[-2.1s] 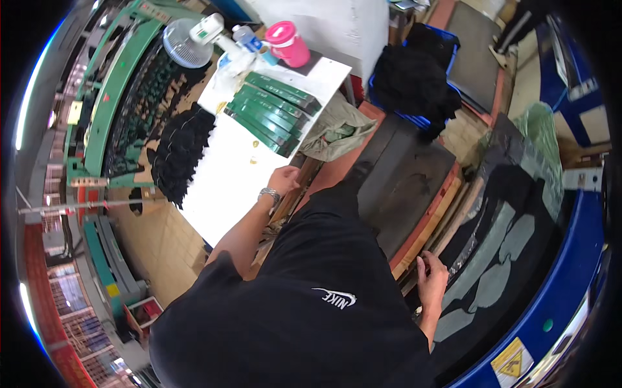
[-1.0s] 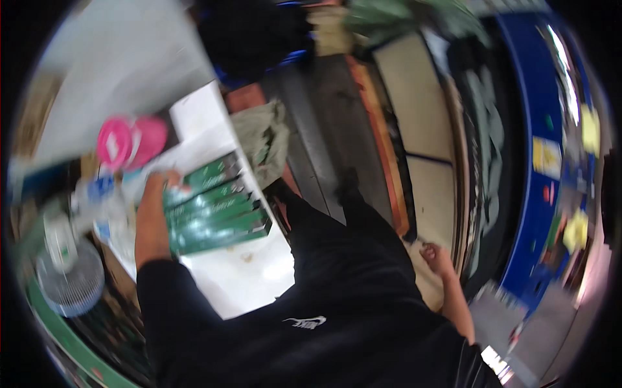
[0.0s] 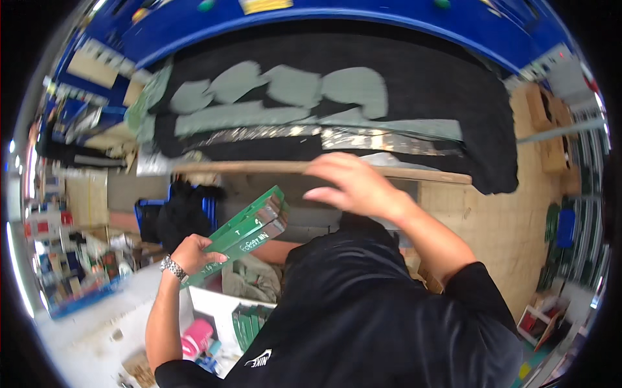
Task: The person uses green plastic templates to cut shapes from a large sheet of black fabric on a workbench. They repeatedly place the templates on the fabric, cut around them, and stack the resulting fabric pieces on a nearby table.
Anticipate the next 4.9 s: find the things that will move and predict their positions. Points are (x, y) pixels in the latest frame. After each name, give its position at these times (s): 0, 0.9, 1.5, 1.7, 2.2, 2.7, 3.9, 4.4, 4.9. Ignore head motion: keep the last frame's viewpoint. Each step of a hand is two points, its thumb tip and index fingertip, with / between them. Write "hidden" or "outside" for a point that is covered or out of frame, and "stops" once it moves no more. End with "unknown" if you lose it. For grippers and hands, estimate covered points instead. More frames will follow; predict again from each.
green ladder-shaped cutting die: (233, 229) (317, 129) (418, 99) (454, 99) (473, 100) (509, 81) (435, 113) stops
green ladder-shaped cutting die: (241, 244) (310, 151) (280, 156) stops
left hand: (224, 262)/(217, 258) (303, 145)/(303, 132) (330, 107)/(326, 87) (386, 106)/(383, 92) (427, 108)/(437, 95) (403, 124)/(395, 95) (371, 125)/(364, 111) (368, 130)/(360, 116) (370, 129)/(363, 118)
right hand: (313, 199)/(311, 174) (355, 142)/(354, 136) (459, 125)/(460, 118) (485, 123)/(486, 121) (507, 114)/(491, 122) (501, 92)/(502, 71) (491, 125)/(497, 117) stops

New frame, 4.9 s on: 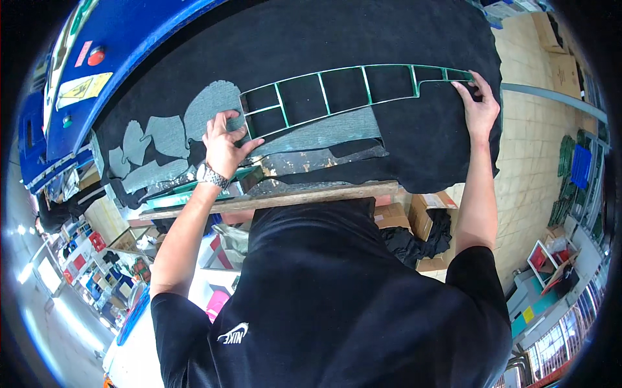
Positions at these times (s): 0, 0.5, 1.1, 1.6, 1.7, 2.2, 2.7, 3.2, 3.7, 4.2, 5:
green ladder-shaped cutting die: (196, 191) (196, 191) (196, 191) (196, 191) (196, 191) (213, 184) (222, 167) (208, 51) (357, 36) (338, 39) (340, 45)
left hand: (256, 144)/(245, 135) (259, 146)/(250, 133) (256, 143)/(247, 134) (257, 144)/(250, 133) (255, 145)/(247, 134) (213, 196)/(207, 182) (193, 203)/(186, 199) (112, 126)/(137, 108) (212, 96)/(219, 89) (240, 97)/(244, 91) (239, 102)/(243, 99)
right hand: (456, 84)/(470, 72) (458, 84)/(471, 72) (455, 83)/(469, 69) (454, 83)/(469, 71) (452, 82)/(467, 70) (454, 86)/(474, 68) (457, 87)/(482, 67) (296, 176)/(316, 67) (385, 75)/(371, 10) (363, 69)/(343, 17) (447, 38)/(450, 35)

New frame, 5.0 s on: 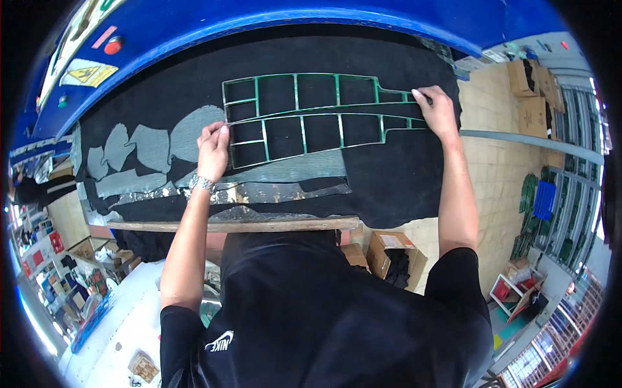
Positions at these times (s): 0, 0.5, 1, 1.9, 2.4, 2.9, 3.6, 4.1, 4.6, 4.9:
green ladder-shaped cutting die: (325, 132) (325, 132) (325, 132) (325, 132) hidden hidden (322, 156) (322, 207) (305, 199) (305, 199)
green ladder-shaped cutting die: (321, 91) (320, 95) (322, 97) hidden hidden hidden (310, 111) stops
long tapered black fabric piece: hidden hidden hidden hidden hidden hidden hidden (305, 152) (281, 158) (252, 163)
sliding cutting board covered with black fabric: (267, 141) (267, 141) (267, 141) (246, 111) (211, 102) (223, 98) (186, 125) stops
left hand: (224, 130)/(227, 129) (223, 128)/(227, 128) (228, 132)/(231, 128) (239, 164)/(234, 150) (239, 141)/(232, 126) (243, 149)/(232, 135) (240, 148)/(247, 153) (240, 162)/(230, 165) (235, 167)/(232, 155) (240, 164)/(231, 149)
right hand: (414, 92)/(417, 89) (421, 103)/(422, 100) (425, 105)/(426, 102) (302, 99)/(311, 105) (309, 136)/(318, 122) (305, 147)/(316, 134) (323, 179)/(328, 176) (331, 232)/(332, 231) (290, 193)/(298, 185) (232, 131)/(221, 104)

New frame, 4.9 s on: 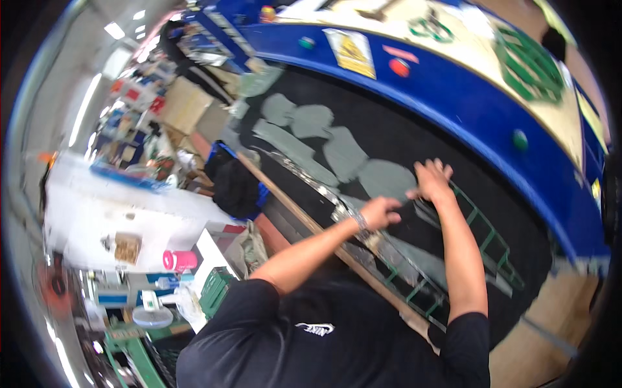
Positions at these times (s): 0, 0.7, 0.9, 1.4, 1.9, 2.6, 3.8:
green ladder-shaped cutting die: (478, 231) (478, 231) (478, 231) (478, 231) (478, 231) (475, 212) (455, 251)
long tapered black fabric piece: (413, 228) (316, 182) (269, 168) (217, 151) (266, 165) (300, 148) (300, 148)
long tapered black fabric piece: (476, 233) (476, 233) (476, 233) (476, 233) (476, 233) (476, 233) (415, 151)
left hand: (399, 220)/(400, 205) (308, 161)/(314, 160) (274, 158)/(280, 156) (222, 152)/(225, 151) (279, 216)/(280, 211) (387, 178)/(389, 175) (389, 122)/(384, 118)
right hand: (413, 195)/(420, 170) (379, 232)/(380, 227) (341, 208)/(342, 189) (315, 187)/(317, 186) (361, 123)/(369, 124) (466, 229)/(478, 188) (440, 265)/(442, 224)

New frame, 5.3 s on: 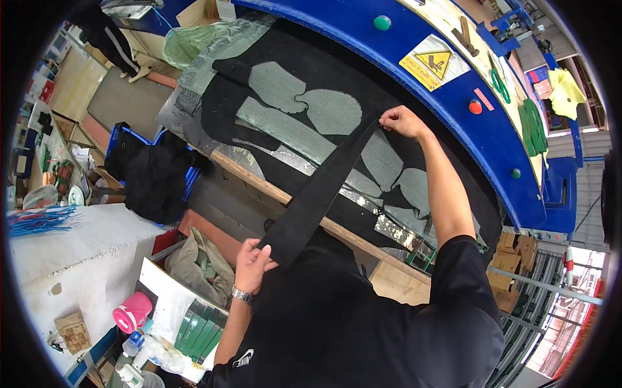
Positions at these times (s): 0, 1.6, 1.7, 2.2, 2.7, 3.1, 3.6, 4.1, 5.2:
long tapered black fabric piece: (313, 202) (283, 296) (258, 334) (198, 374) (223, 364) (272, 362) (297, 368) (297, 368) hidden
long tapered black fabric piece: (317, 196) (276, 303) (251, 342) (199, 383) (222, 367) (271, 364) (297, 370) (297, 370) hidden
sliding cutting board covered with black fabric: (345, 150) (345, 150) (345, 150) (345, 150) (345, 150) (345, 150) (345, 150) hidden (356, 167)
left hand: (267, 246)/(262, 243) (296, 276)/(301, 241) (277, 309)/(279, 284) (221, 354)/(221, 344) (249, 338)/(249, 332) (298, 340)/(300, 337) (319, 339)/(318, 334) (317, 346)/(318, 341) (339, 239)/(347, 227)
right hand: (379, 121)/(382, 127) (284, 346)/(277, 357) outside outside (195, 386)/(193, 387) (250, 387)/(250, 387) (276, 386)/outside (275, 313)/(271, 311) (413, 270)/(416, 265)

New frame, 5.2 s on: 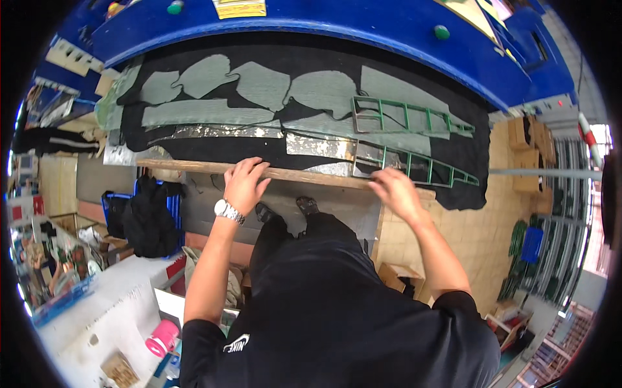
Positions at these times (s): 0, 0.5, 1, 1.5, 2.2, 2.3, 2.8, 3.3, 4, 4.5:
green ladder-shaped cutting die: (413, 166) (413, 166) (431, 175) (419, 163) (350, 122) (350, 122) (352, 137) (350, 145) (350, 127) (316, 112)
green ladder-shaped cutting die: (410, 118) (410, 118) (417, 122) (339, 101) (311, 101) (311, 103) (306, 105) (308, 113) (311, 119) (301, 113)
sliding cutting board covered with black fabric: (296, 116) (303, 131) (297, 139) stops
left hand: (264, 184)/(264, 168) (280, 180)/(276, 165) (398, 142)/(402, 106) (314, 121)/(309, 105) (299, 126)/(299, 130) (306, 122)/(304, 128) (303, 116)/(306, 122) (303, 129)/(302, 133) (308, 134)/(304, 136) (304, 123)/(304, 123)
right hand: (372, 186)/(376, 178) (410, 193)/(414, 184) (410, 193)/(408, 191) (411, 172)/(407, 168) (344, 137)/(342, 136) (349, 136)/(347, 132) (366, 154)/(366, 149) (343, 131)/(354, 139) (356, 128)/(352, 131) (318, 117)/(315, 120)

